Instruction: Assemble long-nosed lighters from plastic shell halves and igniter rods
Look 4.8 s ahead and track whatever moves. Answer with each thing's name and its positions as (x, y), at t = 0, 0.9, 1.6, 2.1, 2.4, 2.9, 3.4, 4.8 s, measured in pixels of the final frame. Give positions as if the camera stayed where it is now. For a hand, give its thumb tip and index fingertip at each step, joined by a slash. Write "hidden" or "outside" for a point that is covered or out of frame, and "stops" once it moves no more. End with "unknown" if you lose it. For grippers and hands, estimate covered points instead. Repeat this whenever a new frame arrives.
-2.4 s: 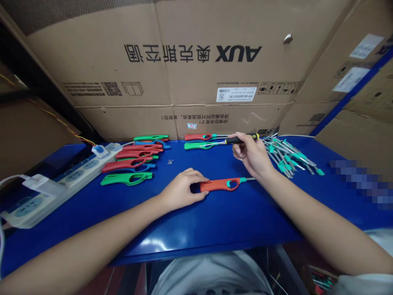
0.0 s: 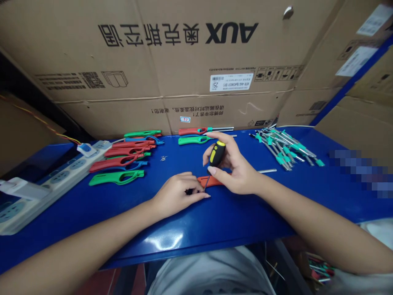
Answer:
black and yellow screwdriver: (214, 161) (219, 149) (217, 153) (213, 157) (213, 157) (212, 159) (211, 162) (206, 156)
left hand: (210, 197)/(205, 198) (207, 185)/(207, 185) (205, 189)/(207, 173) (203, 190)/(208, 179) (204, 190)/(208, 180) (204, 192)/(206, 182) (204, 191)/(203, 185) (205, 193)/(204, 187)
right hand: (207, 171)/(206, 137) (212, 154)/(222, 119) (208, 163)/(220, 127) (205, 166)/(213, 133) (205, 168)/(213, 133) (205, 170)/(212, 137) (206, 173)/(213, 142) (197, 158)/(196, 138)

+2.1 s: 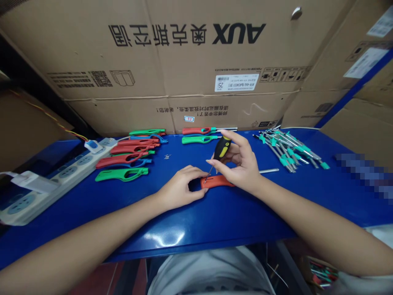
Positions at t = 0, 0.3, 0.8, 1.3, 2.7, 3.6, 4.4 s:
black and yellow screwdriver: (218, 156) (218, 156) (217, 158) (216, 161) (211, 155) stops
left hand: (206, 189)/(211, 178) (207, 189)/(211, 179) (207, 190)/(210, 181) (207, 190)/(206, 183) (208, 191)/(207, 186) (207, 192)/(212, 180) (208, 192)/(214, 181)
right hand: (210, 165)/(218, 132) (210, 166)/(218, 132) (209, 169)/(217, 136) (210, 172)/(218, 141) (201, 157)/(201, 137) (214, 148)/(200, 140) (217, 140)/(205, 133)

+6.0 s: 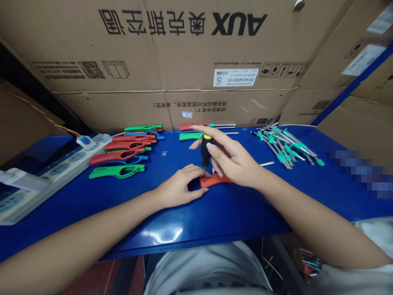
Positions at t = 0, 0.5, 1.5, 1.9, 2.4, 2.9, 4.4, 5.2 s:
black and yellow screwdriver: (206, 156) (213, 160) (208, 156) (208, 154) (208, 158) (210, 157) (212, 159) (205, 159)
right hand: (210, 147)/(192, 134) (204, 154)/(201, 144) (212, 145)/(195, 135) (213, 146)/(197, 132) (209, 153)/(194, 135) (210, 149)/(201, 136) (207, 155)/(200, 145) (196, 157)/(191, 152)

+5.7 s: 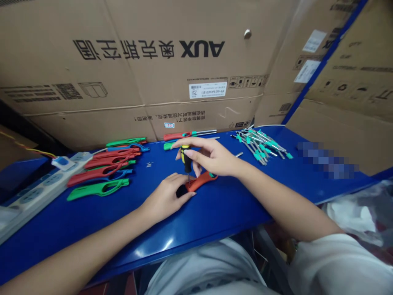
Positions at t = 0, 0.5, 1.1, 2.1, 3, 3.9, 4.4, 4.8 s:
red long-nosed lighter: (209, 175) (209, 176) (213, 174) (187, 137) (186, 137) (185, 140) stops
black and yellow screwdriver: (187, 162) (195, 158) (187, 179) (229, 137) hidden hidden hidden (232, 142)
green lighter shell half: (127, 142) (127, 142) (127, 142) (127, 142) (127, 142) (128, 140) (123, 140) (184, 157)
green lighter shell half: (127, 143) (127, 143) (127, 143) (127, 143) (127, 143) (129, 142) (123, 142) (184, 159)
left hand: (195, 192)/(194, 186) (189, 189)/(192, 182) (188, 191)/(196, 186) (176, 142)/(178, 139) (174, 141)/(173, 134) (133, 142)/(131, 144) (131, 140)/(124, 143) (185, 162)/(185, 162)
right hand: (186, 154)/(172, 150) (193, 149)/(187, 145) (181, 186)/(177, 172) (227, 137)/(222, 137) (226, 146)/(223, 144) (216, 144)/(218, 150) (215, 145)/(219, 151) (204, 163)/(199, 151)

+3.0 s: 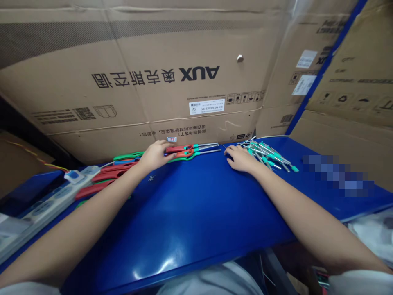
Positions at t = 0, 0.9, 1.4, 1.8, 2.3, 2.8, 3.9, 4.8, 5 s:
green lighter shell half: (129, 156) (134, 154) (129, 154) (183, 172) (194, 183) (191, 179) (180, 178) stops
green lighter shell half: (129, 157) (134, 156) (129, 156) (183, 173) (194, 185) (192, 185) (198, 196) (192, 190) (189, 190)
left hand: (176, 154)/(176, 147) (138, 156)/(137, 157) (137, 154)/(130, 156) (186, 176)/(186, 176) (186, 189)/(188, 178) (185, 192)/(185, 179) (192, 204)/(195, 194) (185, 195)/(189, 191) (182, 196)/(186, 192)
right hand: (228, 159)/(224, 156) (217, 157)/(220, 163) (216, 158)/(220, 164) (204, 177)/(198, 165) (208, 186)/(209, 183) (207, 173)/(208, 174) (259, 145)/(260, 140) (265, 142)/(267, 141) (254, 137)/(254, 135)

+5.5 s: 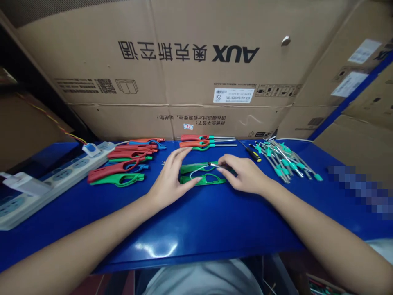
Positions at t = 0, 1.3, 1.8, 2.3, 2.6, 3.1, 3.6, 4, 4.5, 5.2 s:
metal igniter rod with wires: (220, 166) (215, 177) (215, 180) (215, 180) (216, 172) (224, 176) (226, 180) (227, 178) stops
left hand: (200, 177)/(194, 149) (200, 181)/(204, 177) (201, 185)/(204, 181) (208, 186)/(203, 189) (206, 186)/(205, 173) (198, 176)/(201, 171) (199, 176)/(201, 176) (198, 179)/(202, 178) stops
right hand: (220, 171)/(219, 168) (216, 180)/(213, 176) (217, 180)/(212, 177) (221, 180)/(202, 182) (224, 174)/(209, 170) (222, 179)/(214, 177) (222, 186)/(218, 184) (222, 183)/(222, 182) (224, 178)/(223, 177) (225, 178)/(225, 178)

